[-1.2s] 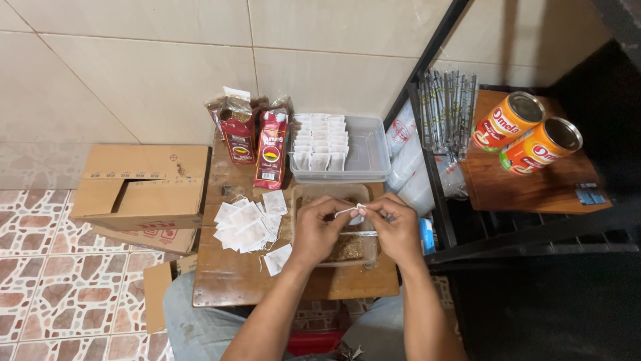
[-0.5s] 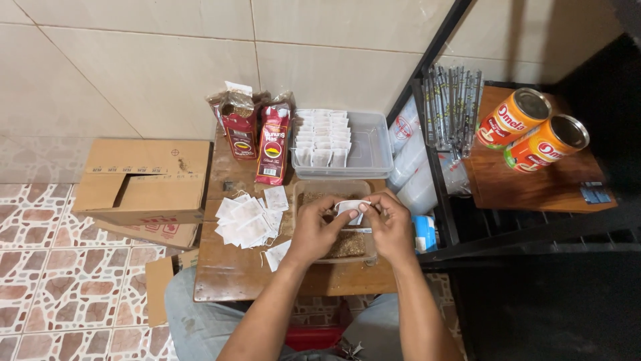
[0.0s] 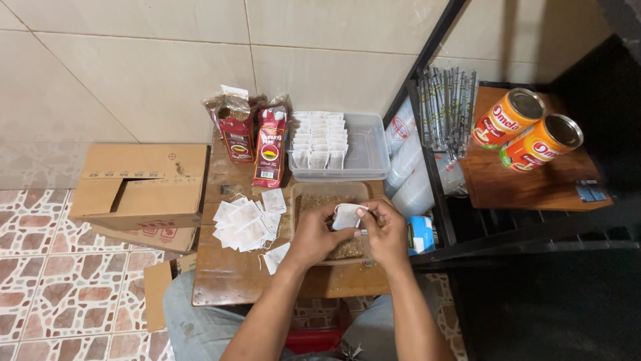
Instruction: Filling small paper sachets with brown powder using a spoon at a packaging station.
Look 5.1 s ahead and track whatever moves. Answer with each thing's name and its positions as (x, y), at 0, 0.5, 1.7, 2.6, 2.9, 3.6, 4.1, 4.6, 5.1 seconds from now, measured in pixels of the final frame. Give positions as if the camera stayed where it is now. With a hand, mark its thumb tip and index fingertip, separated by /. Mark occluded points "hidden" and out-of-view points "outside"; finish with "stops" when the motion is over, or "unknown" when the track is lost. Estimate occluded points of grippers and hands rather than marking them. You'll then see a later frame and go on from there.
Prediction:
filled white paper sachet: (347, 217) (352, 218) (345, 214) (347, 219) (350, 180) (364, 173) (342, 168) stops
open red tea carton: (237, 135) (237, 135) (237, 135) (237, 135) (237, 135) (237, 135) (311, 171) (304, 178) (289, 199)
left hand: (362, 232)/(351, 217) (351, 212)/(353, 213) (358, 227)/(350, 218) (342, 207)/(344, 207) (321, 215)/(308, 196) (313, 254)/(310, 241) (338, 278)/(336, 260) (318, 250)/(284, 214) (302, 229)/(271, 196)
right hand: (359, 210)/(357, 210) (356, 216)/(356, 213) (357, 210)/(356, 210) (349, 215)/(348, 210) (360, 180)/(362, 183) (362, 176)/(364, 169) (315, 167)/(317, 160) (311, 175)/(311, 172) (309, 204)/(307, 191)

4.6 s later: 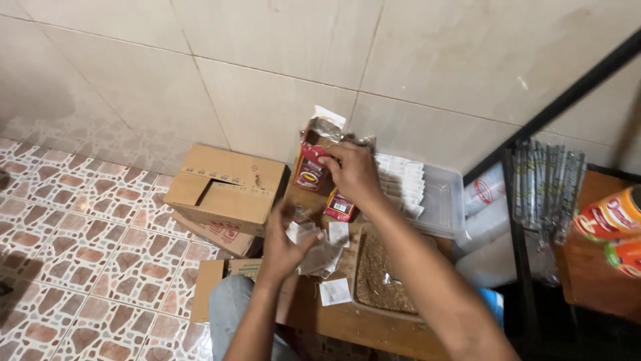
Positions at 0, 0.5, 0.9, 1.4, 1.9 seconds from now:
open red tea carton: (314, 162) (297, 187) (294, 197) stops
metal spoon: (395, 282) (395, 282) (363, 222) hidden hidden
left hand: (327, 239)/(292, 200) (310, 216)/(278, 180) (285, 219)/(267, 187) stops
right hand: (322, 159)/(322, 155) (319, 191)/(317, 177) (378, 218)/(392, 221) (391, 215)/(391, 215) (386, 224)/(382, 223)

